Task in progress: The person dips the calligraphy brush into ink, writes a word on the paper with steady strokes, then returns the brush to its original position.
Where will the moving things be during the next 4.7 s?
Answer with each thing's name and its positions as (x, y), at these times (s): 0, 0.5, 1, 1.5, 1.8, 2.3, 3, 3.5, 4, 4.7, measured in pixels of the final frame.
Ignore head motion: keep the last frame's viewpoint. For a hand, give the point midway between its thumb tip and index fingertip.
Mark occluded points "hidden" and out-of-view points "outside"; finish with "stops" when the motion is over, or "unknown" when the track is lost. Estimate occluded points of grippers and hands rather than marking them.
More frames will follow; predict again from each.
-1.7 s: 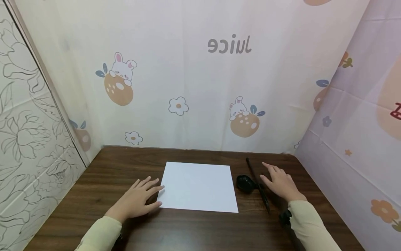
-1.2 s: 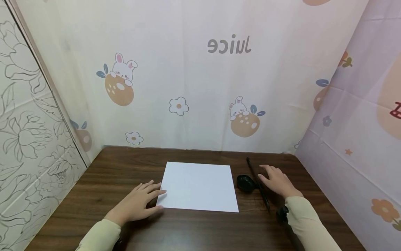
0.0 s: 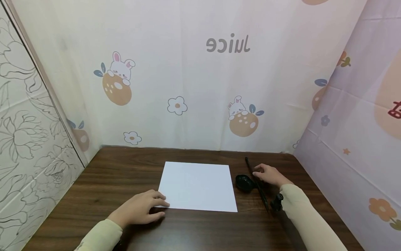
black calligraphy brush: (256, 183) (256, 184) (256, 183) (258, 180) (259, 178) (260, 171) (261, 159) (262, 152) (259, 151) (255, 154)
right hand: (261, 172) (260, 174) (259, 174) (261, 171) (263, 168) (264, 160) (268, 150) (270, 146) (265, 147) (261, 150)

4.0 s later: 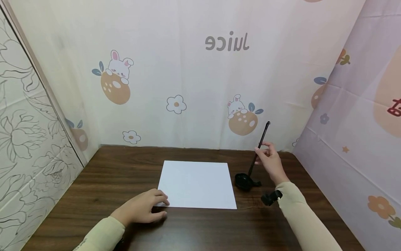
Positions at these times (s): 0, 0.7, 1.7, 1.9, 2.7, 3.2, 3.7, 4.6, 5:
black calligraphy brush: (258, 150) (254, 153) (259, 154) (261, 154) (268, 157) (269, 157) (270, 158) (274, 157) (277, 155)
right hand: (265, 146) (261, 148) (267, 148) (269, 148) (279, 151) (280, 152) (282, 152) (285, 152) (288, 150)

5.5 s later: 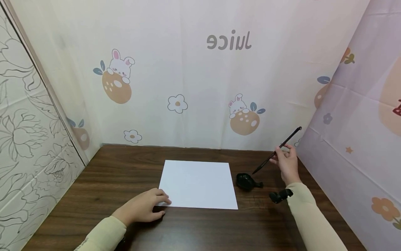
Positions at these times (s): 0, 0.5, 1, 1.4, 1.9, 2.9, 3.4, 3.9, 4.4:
black calligraphy brush: (277, 151) (271, 146) (260, 143) (251, 141) (236, 140) (205, 139) (194, 140) (180, 144) (173, 146)
right hand: (287, 146) (281, 141) (269, 138) (258, 137) (243, 136) (209, 136) (198, 138) (184, 143) (177, 147)

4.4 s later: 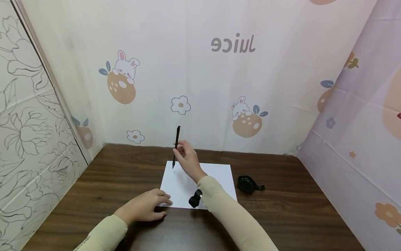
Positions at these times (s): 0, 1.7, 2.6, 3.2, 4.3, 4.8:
black calligraphy brush: (176, 147) (172, 152) (171, 153) (170, 155) (175, 149) (179, 149)
right hand: (179, 148) (175, 152) (174, 153) (173, 154) (178, 149) (183, 148)

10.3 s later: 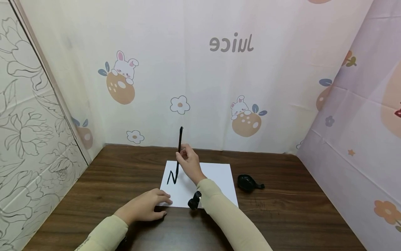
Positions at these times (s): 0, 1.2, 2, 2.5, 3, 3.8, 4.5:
right hand: (182, 151) (184, 150) (186, 148) (189, 148) (189, 149) stops

